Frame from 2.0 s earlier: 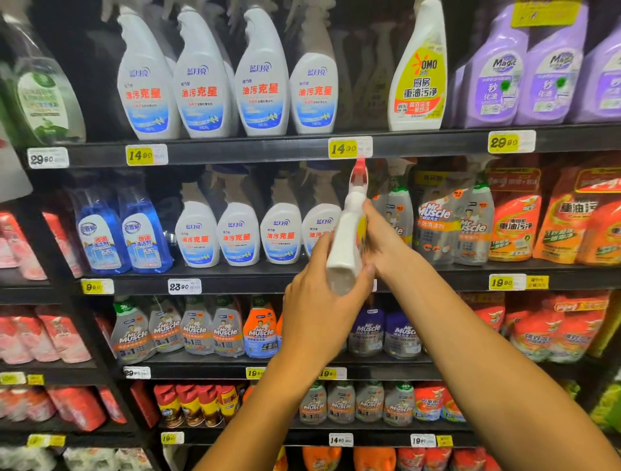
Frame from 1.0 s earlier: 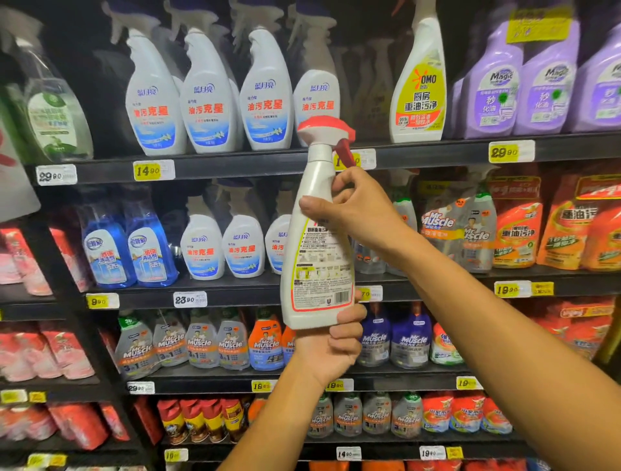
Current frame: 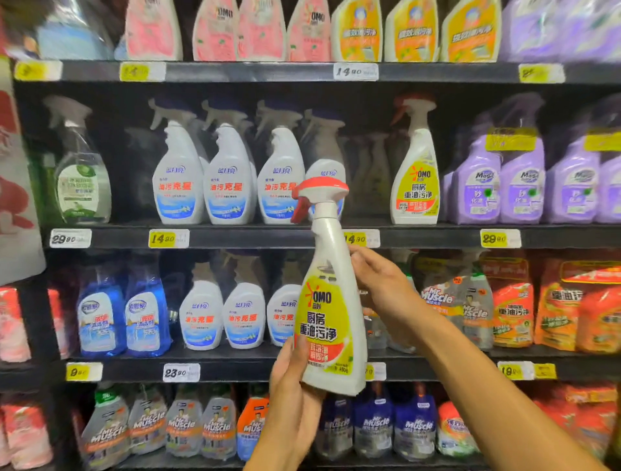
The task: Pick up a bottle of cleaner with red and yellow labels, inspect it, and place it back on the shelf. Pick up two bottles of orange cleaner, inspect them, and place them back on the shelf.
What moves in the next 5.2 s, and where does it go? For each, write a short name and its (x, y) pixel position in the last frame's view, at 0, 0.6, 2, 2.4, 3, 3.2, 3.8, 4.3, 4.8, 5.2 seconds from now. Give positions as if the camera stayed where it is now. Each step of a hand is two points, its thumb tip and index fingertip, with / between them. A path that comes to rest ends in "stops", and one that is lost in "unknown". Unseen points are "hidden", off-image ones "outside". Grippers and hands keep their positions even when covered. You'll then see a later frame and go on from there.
OMO spray bottle with red and yellow label: (330, 306) (346, 243) (365, 175) (364, 176) (363, 185) stops
orange Mr Muscle cleaner twin pack: (256, 425) (256, 425) (256, 425) (256, 425) (256, 425) (256, 425) (256, 425) (256, 425) (267, 418) (267, 420)
left hand: (305, 338)/(318, 322) (332, 269)/(330, 264) (363, 211)/(355, 181) (363, 211)/(352, 180) (343, 208)/(328, 187) (337, 239)/(330, 218) (314, 337)/(318, 328) (269, 421)/(279, 415) (230, 461)/(240, 457) (225, 457)/(234, 453)
right hand: (348, 252)/(330, 248) (357, 252)/(356, 236) (373, 186)/(374, 174) (372, 187)/(380, 180) (397, 210)/(398, 194) (405, 234)/(404, 214) (394, 305)/(390, 294) (347, 400)/(339, 397) (289, 396)/(301, 406) (285, 404)/(289, 413)

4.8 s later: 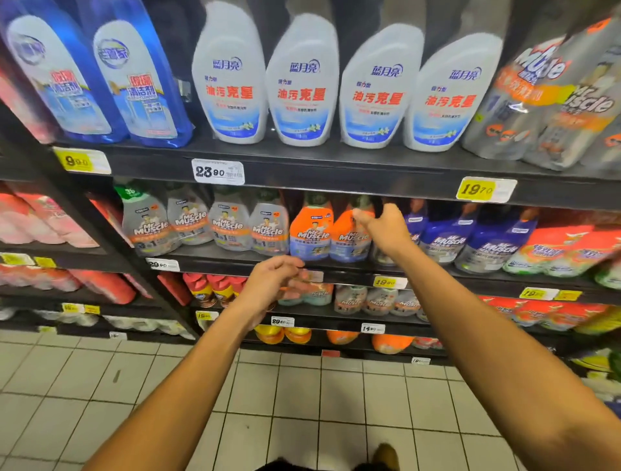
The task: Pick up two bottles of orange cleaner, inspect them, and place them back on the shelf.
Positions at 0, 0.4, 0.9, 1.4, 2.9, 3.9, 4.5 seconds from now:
orange Mr Muscle cleaner twin pack: (331, 231) (330, 232) (334, 239) (337, 293) (479, 352) outside (572, 425)
left hand: (295, 270)/(306, 268) (287, 265)/(297, 263) (288, 266)/(293, 260) (298, 307)/(295, 290) (415, 364)/(398, 325) (559, 439)/(571, 413) (377, 330)/(419, 364)
right hand: (355, 210)/(366, 220) (348, 217)/(352, 225) (349, 220)/(357, 220) (348, 262)/(353, 254) (576, 342)/(498, 340) outside/(575, 369) outside/(571, 395)

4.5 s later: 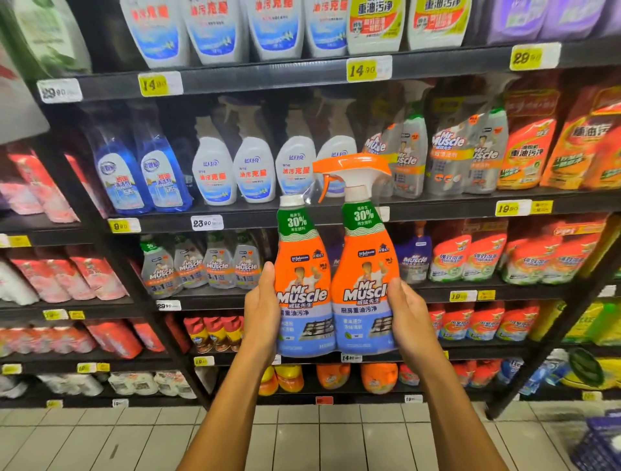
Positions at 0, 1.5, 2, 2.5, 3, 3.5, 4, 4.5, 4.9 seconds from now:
orange Mr Muscle cleaner twin pack: (335, 275) (279, 279) (280, 310) (299, 338) (324, 352) (294, 335) (226, 292) (212, 276) (236, 268)
left hand: (269, 262)/(298, 285) (236, 277)/(253, 291) (225, 289)/(265, 300) (251, 320)/(279, 333) (277, 335)/(302, 343) (246, 320)/(267, 326) (185, 279)/(202, 289) (177, 267)/(192, 273) (193, 264)/(214, 269)
right hand: (385, 277)/(361, 281) (321, 269)/(311, 284) (329, 298)/(323, 305) (345, 318)/(337, 338) (369, 331)/(356, 346) (337, 316)/(325, 332) (257, 277)/(253, 290) (236, 258)/(240, 275) (265, 253)/(262, 268)

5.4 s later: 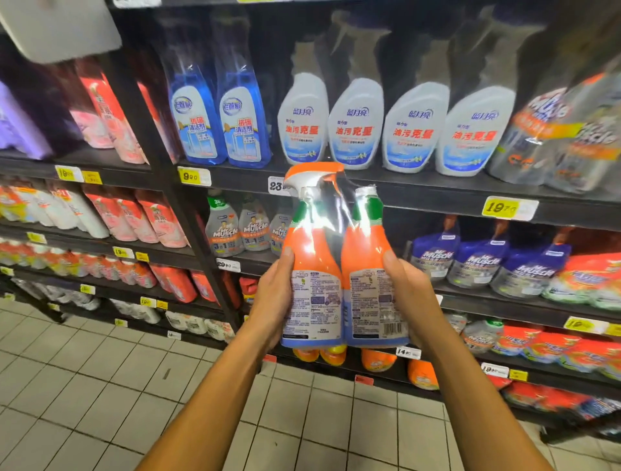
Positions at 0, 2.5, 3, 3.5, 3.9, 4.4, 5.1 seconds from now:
orange Mr Muscle cleaner twin pack: (342, 270) (292, 260) (338, 316) (362, 276) (368, 256) (371, 248) (371, 246)
left hand: (289, 246)/(309, 257) (226, 237)/(266, 256) (308, 309)/(313, 293) (338, 261)/(341, 240) (347, 238)/(345, 220) (352, 245)/(358, 229) (351, 231)/(357, 222)
right hand: (382, 250)/(369, 273) (316, 163)/(329, 158) (364, 246)/(368, 261) (386, 221)/(387, 228) (401, 213)/(397, 214) (394, 220)/(393, 215) (395, 221)/(392, 223)

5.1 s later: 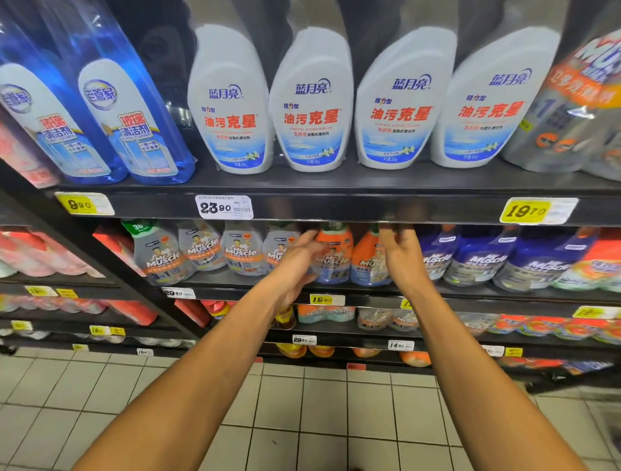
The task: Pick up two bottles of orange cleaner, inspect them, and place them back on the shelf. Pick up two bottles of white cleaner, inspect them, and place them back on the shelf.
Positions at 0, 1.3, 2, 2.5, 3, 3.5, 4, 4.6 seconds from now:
white and blue cleaner twin pack: (448, 92) (448, 92) (440, 101) (440, 98) (451, 119) (430, 220) (401, 302) (354, 325)
left hand: (325, 249)/(330, 234) (187, 292)/(203, 284) (400, 77)/(379, 7) (418, 84)/(386, 35) (414, 83)/(411, 44) (409, 247)/(393, 231) (376, 358)/(364, 322) (234, 401)/(275, 371)
right hand: (380, 229)/(376, 230) (372, 276)/(356, 267) (533, 18)/(569, 11) (508, 42)/(549, 34) (549, 33)/(591, 11) (525, 165)/(526, 159) (529, 314)/(467, 302) (490, 393)/(432, 340)

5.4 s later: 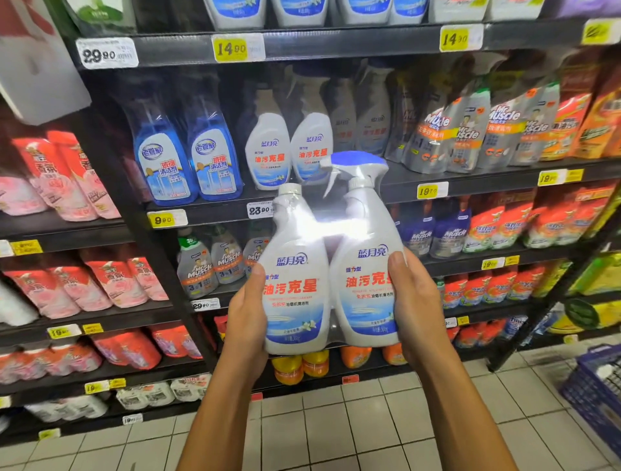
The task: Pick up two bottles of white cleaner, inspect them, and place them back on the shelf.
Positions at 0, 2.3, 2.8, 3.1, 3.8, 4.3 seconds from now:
white and blue cleaner twin pack: (330, 267) (390, 232) (376, 230) (392, 192) (389, 170) (393, 161)
left hand: (261, 267)/(284, 273) (368, 237)/(382, 216) (330, 232)/(321, 221) (329, 175)/(345, 176) (326, 181)/(321, 153) (357, 197)/(318, 144)
right hand: (393, 253)/(376, 250) (411, 216)/(385, 228) (418, 206)/(408, 213) (447, 157)/(424, 169) (450, 156)/(437, 146) (445, 172)/(443, 140)

